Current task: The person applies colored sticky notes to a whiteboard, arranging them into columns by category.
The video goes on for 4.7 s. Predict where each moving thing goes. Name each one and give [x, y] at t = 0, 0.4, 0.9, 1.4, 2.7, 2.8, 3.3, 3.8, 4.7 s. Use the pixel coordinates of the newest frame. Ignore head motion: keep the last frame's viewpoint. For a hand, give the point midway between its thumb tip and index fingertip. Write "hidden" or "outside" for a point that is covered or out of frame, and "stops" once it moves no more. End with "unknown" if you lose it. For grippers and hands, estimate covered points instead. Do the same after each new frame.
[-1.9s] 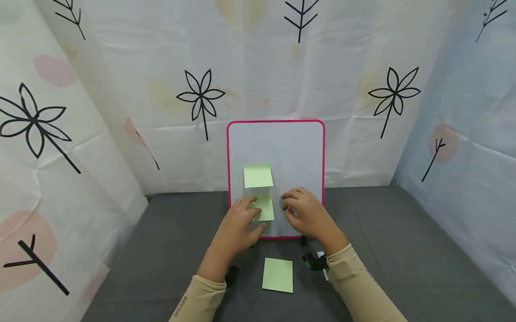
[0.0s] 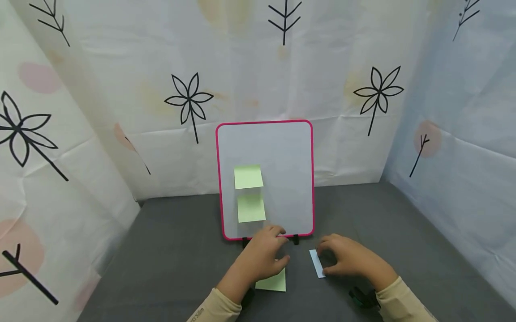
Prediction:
narrow blue sticky note: [318, 263] [318, 263] [318, 263] [318, 263] [318, 263] [318, 263] [318, 263] [319, 263] [317, 251]
left hand: [287, 252] [300, 264] [310, 268] stops
right hand: [319, 267] [318, 268] [317, 268] [318, 269] [317, 266] [317, 265] [316, 268] [315, 264] [314, 251]

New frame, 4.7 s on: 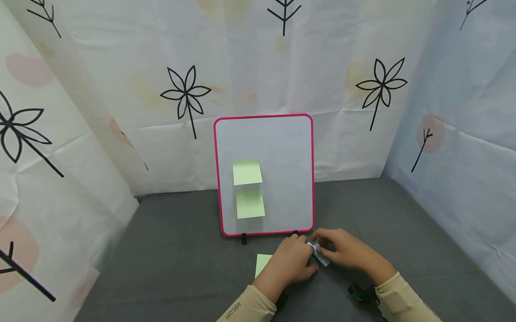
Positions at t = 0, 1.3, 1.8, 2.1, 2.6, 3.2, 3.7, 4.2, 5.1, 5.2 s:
narrow blue sticky note: [316, 248] [320, 246] [316, 244] [315, 243] [317, 244] [323, 237] [325, 233] [326, 231] [325, 209] [323, 204]
left hand: [311, 267] [311, 264] [316, 269] [319, 270] [322, 274] [322, 278] [321, 283] stops
right hand: [313, 248] [318, 247] [317, 248] [318, 246] [319, 244] [327, 233] [330, 228] [333, 224] [333, 209] [332, 205]

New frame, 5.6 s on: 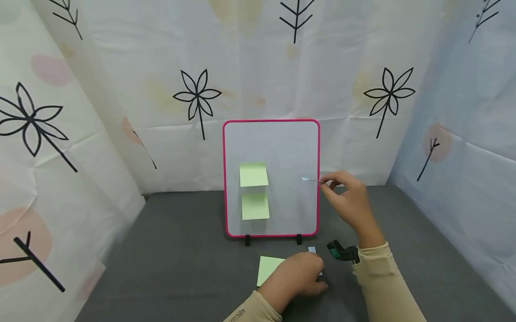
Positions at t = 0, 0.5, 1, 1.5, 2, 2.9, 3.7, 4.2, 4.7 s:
narrow blue sticky note pad: [313, 250] [309, 257] [304, 264] stops
narrow blue sticky note: [311, 180] [305, 168] [305, 166] [304, 166] [302, 169] [303, 172] stops
left hand: [319, 286] [310, 283] [298, 267] [302, 236] [302, 203] [301, 185] stops
right hand: [321, 185] [313, 171] [312, 169] [311, 171] [307, 178] [305, 182] [308, 176] [309, 171] [308, 171]

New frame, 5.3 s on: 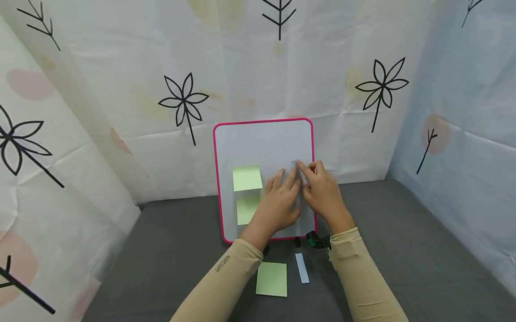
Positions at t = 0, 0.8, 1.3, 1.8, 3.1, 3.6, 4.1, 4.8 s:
left hand: [299, 194] [296, 201] [290, 194] [291, 194] [292, 195] [294, 200] [294, 200] [293, 212]

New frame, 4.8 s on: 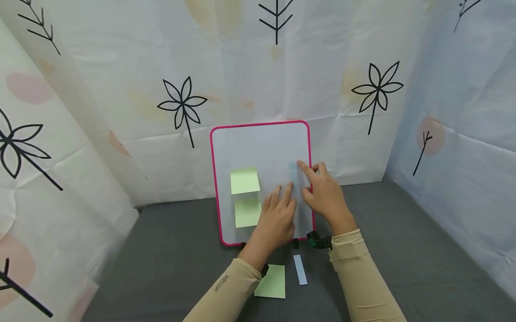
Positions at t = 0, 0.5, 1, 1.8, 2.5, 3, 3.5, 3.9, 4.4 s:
left hand: [290, 214] [288, 229] [287, 230] [286, 233] [288, 236] stops
right hand: [301, 175] [299, 176] [297, 178] [294, 190] [294, 196] [290, 203] [289, 206] [288, 209] [298, 228]

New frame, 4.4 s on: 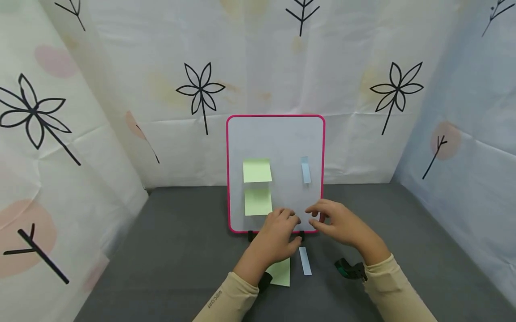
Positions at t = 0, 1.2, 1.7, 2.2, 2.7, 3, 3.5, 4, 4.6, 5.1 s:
left hand: [299, 232] [299, 262] [300, 262] [299, 264] [300, 265] [300, 267] [300, 270] [301, 270] [299, 268] [297, 266]
right hand: [309, 221] [310, 260] stops

